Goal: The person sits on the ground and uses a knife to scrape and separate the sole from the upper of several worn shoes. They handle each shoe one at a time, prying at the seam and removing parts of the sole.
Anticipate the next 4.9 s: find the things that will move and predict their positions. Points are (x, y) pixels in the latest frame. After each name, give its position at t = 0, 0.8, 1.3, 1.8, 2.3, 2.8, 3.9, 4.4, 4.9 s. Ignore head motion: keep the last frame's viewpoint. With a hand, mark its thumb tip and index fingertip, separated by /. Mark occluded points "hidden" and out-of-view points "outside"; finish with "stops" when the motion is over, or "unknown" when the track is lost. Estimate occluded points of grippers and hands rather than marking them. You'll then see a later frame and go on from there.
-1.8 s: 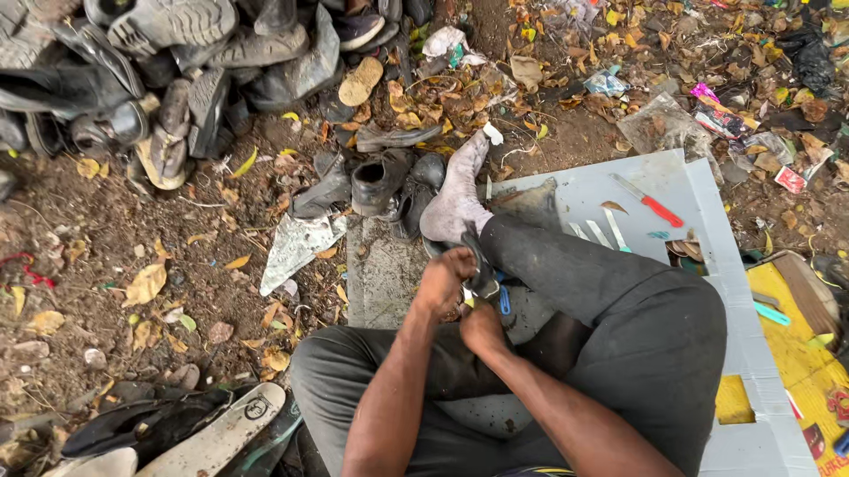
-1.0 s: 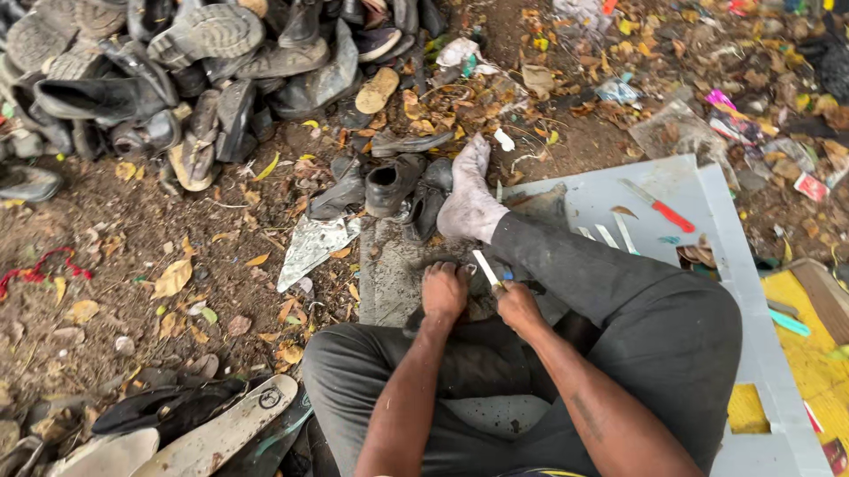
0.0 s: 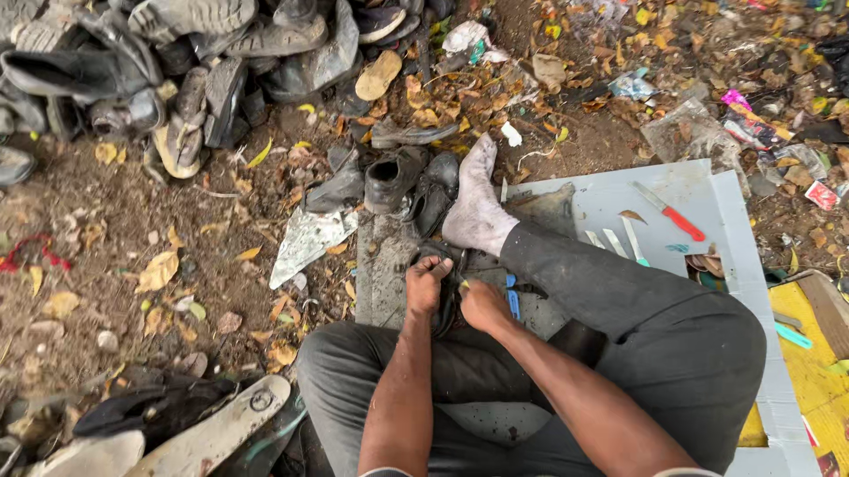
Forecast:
yellow-handled knife: (463, 281) (478, 305) (477, 288) (481, 323) (482, 320) (484, 328) (461, 310) (497, 311) (488, 305)
worn black shoe: (443, 278) (447, 279) (445, 273) (449, 281) (458, 281) (467, 286) (427, 289) (416, 279) (390, 278)
left hand: (450, 264)/(450, 265) (462, 310)/(454, 286) (461, 291)/(452, 287) (462, 293)/(453, 294) (466, 290)/(465, 292) (470, 288)/(468, 290) (447, 302)/(433, 308) (446, 284)/(426, 287) (382, 307)/(384, 307)
right hand: (468, 296)/(471, 297) (487, 312)/(491, 311) (484, 296)/(488, 298) (484, 330)/(484, 329) (482, 341)/(481, 349) (483, 348)/(482, 354) (481, 318)/(481, 316) (506, 321)/(499, 306) (506, 326)/(498, 303)

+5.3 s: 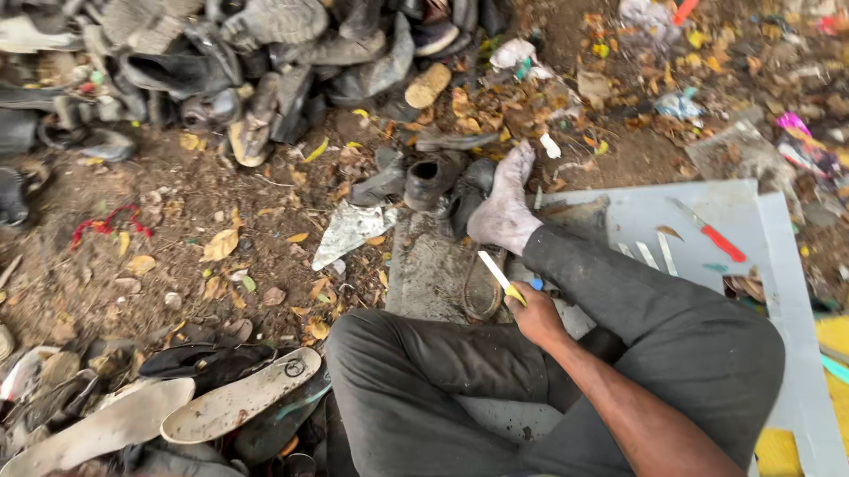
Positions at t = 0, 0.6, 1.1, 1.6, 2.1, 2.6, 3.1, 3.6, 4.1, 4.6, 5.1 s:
yellow-handled knife: (500, 277) (525, 267) (518, 265) (533, 254) (513, 274) (471, 275) (484, 296) (482, 294) (508, 315) (517, 301) (515, 326)
dusty black high-cut shoe: (431, 179) (431, 179) (431, 179) (440, 224) (459, 254) (471, 259) (469, 266) (470, 261) (493, 263) (508, 264) (520, 270)
left hand: (330, 320)/(332, 319) (448, 301)/(441, 303) (374, 187)/(368, 176) (426, 266)/(420, 253) (460, 286)/(459, 281) (464, 294)/(464, 284) (464, 289)/(465, 283) (468, 287)/(462, 283) (508, 293)/(502, 285) (520, 282)/(517, 280) (531, 264)/(529, 263)
right hand: (509, 301)/(512, 287) (526, 291)/(530, 277) (518, 287)/(524, 272) (531, 282)/(536, 266) (526, 302)/(526, 282) (485, 290)/(488, 286) (498, 319)/(496, 303) (491, 304)/(488, 297) (506, 319)/(504, 320) (518, 322)/(515, 323) (515, 334)/(516, 330)

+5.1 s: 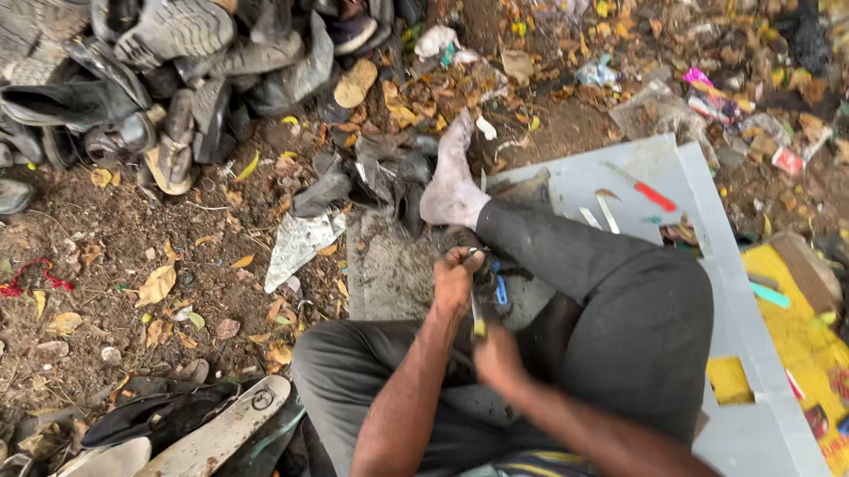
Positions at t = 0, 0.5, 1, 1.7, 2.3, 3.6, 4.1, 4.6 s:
yellow-handled knife: (476, 317) (481, 313) (485, 309) (450, 267) (439, 315) (466, 322) (468, 301) (435, 234)
dusty black high-cut shoe: (471, 261) (477, 253) (483, 260) (433, 250) (416, 248) (440, 249) (418, 252) (404, 235)
left hand: (481, 253)/(478, 253) (482, 236)/(481, 230) (471, 293)/(474, 285) (439, 252)/(432, 255) (419, 240)/(419, 245) (439, 243)/(420, 245) (421, 264)/(417, 262) (421, 257)/(407, 260)
right hand: (477, 325)/(477, 320) (454, 309)/(459, 311) (484, 324)/(483, 313) (454, 274)/(452, 266) (439, 316)/(439, 314) (464, 329)/(467, 331) (474, 323)/(475, 314) (447, 245)/(441, 235)

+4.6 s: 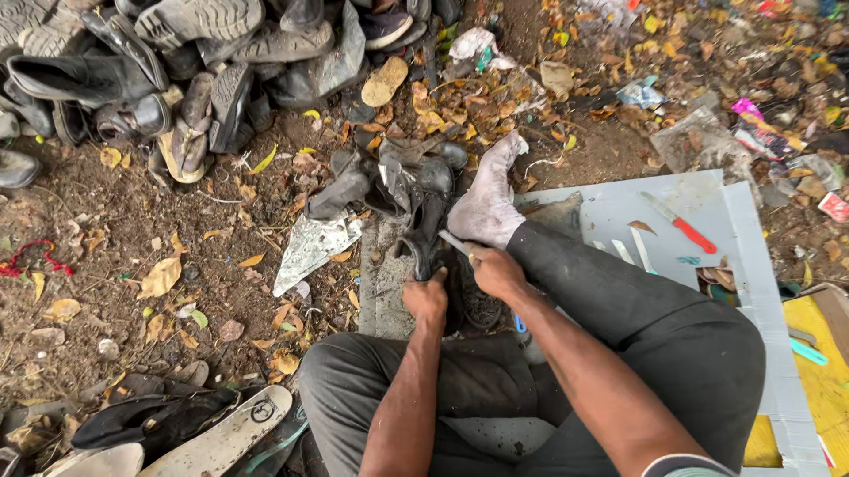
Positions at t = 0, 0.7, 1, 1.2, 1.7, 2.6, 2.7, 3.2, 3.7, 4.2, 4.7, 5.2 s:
yellow-handled knife: (460, 248) (472, 276) (470, 285) (477, 322) (494, 354) (536, 287) (531, 294) (504, 288) (533, 296) (527, 261) (500, 282) (490, 289)
dusty black high-cut shoe: (427, 245) (423, 253) (418, 258) (418, 276) (386, 303) hidden hidden hidden hidden hidden hidden hidden
black shoe with white label: (409, 172) (409, 172) (409, 172) (409, 172) (409, 172) (409, 172) (409, 172) (409, 172) (409, 172) (409, 172) (409, 172) (381, 183)
dark dirty shoe sole: (478, 294) (478, 294) (478, 294) (478, 294) (478, 294) (485, 301) (484, 318) outside outside outside hidden hidden
left hand: (444, 270)/(428, 272) (442, 274)/(430, 271) (437, 276)/(425, 279) (431, 284)/(418, 290) (402, 285)/(396, 283) (485, 324)/(477, 321) (461, 318)/(466, 313) outside (240, 461)/(257, 448) outside (346, 238)/(332, 232) (372, 218)/(373, 212)
right hand: (472, 260)/(466, 249) (480, 284)/(474, 275) (484, 306)/(470, 287) (490, 338)/(476, 324) (518, 364)/(504, 346) (541, 314)/(542, 292) (540, 316)/(540, 292) (513, 314)/(512, 290) (539, 321)/(539, 296) (532, 286)/(533, 267) (507, 304)/(510, 279) (500, 313)/(499, 290)

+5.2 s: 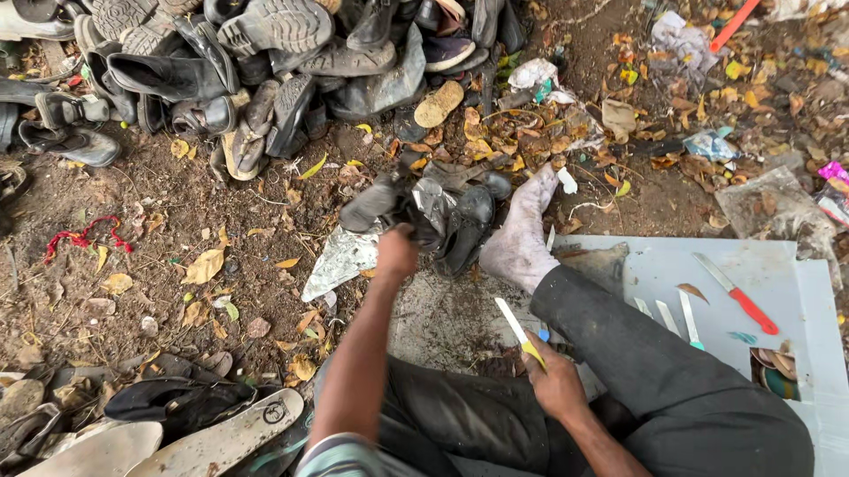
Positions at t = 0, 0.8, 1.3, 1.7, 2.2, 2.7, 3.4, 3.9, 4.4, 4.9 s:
yellow-handled knife: (520, 333) (530, 345) (543, 349) (553, 340) (538, 352) (498, 394) (507, 312) (508, 309) (512, 313) (509, 332)
black shoe with white label: (427, 207) (426, 284) (444, 306) (475, 323) (485, 304) (479, 304) (479, 290) stops
crumpled grey-black shoe: (371, 205) (366, 265) stops
left hand: (413, 240)/(415, 234) (427, 309)/(419, 307) (440, 328)/(433, 322) (476, 345)/(469, 330) (485, 329)/(481, 318) (485, 320)/(478, 313) (484, 297)/(480, 293) (481, 303)/(484, 297) (480, 304)/(483, 296) (487, 297)/(485, 294)
right hand: (527, 360)/(529, 335) (536, 371)/(540, 342) (547, 377)/(553, 346) (557, 370)/(563, 339) (553, 379)/(554, 355) (519, 428)/(516, 394) (518, 333)/(520, 308) (524, 342)/(520, 312) (518, 328)/(515, 311) (515, 337)/(508, 335)

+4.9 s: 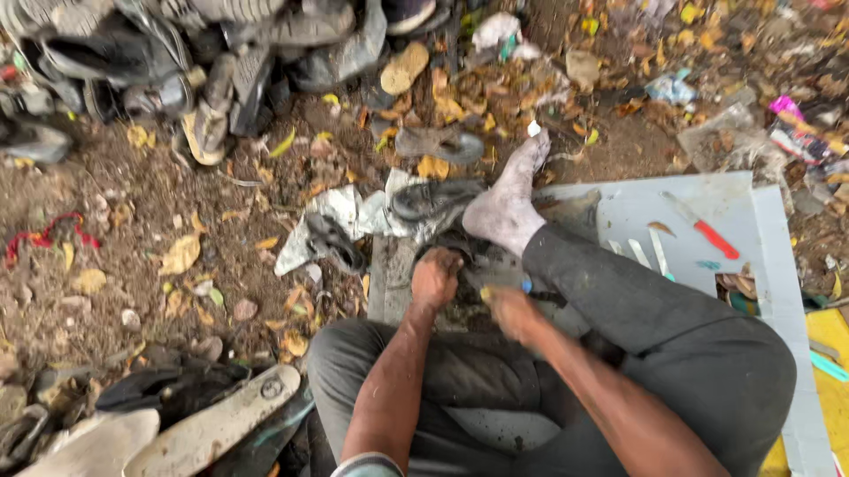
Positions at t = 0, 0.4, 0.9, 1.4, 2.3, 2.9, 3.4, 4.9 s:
yellow-handled knife: (483, 291) (473, 303) (486, 317) (507, 306) (509, 328) (516, 324) (501, 286) (519, 318)
black shoe with white label: (451, 258) (454, 261) (469, 260) (491, 267) (504, 268) (510, 268) (486, 262) (486, 266)
left hand: (459, 259)/(457, 256) (464, 262)/(464, 257) (480, 262)/(480, 259) (489, 257)/(491, 254) (491, 248)/(494, 245) (499, 248)/(502, 249) (455, 277)/(453, 280) (508, 299)/(499, 290)
right hand: (489, 295)/(483, 294) (478, 302)/(473, 298) (487, 324)/(487, 312) (509, 321)/(512, 304) (504, 332)/(506, 321) (503, 337)/(502, 340) (509, 310)/(509, 285) (512, 328)/(515, 316)

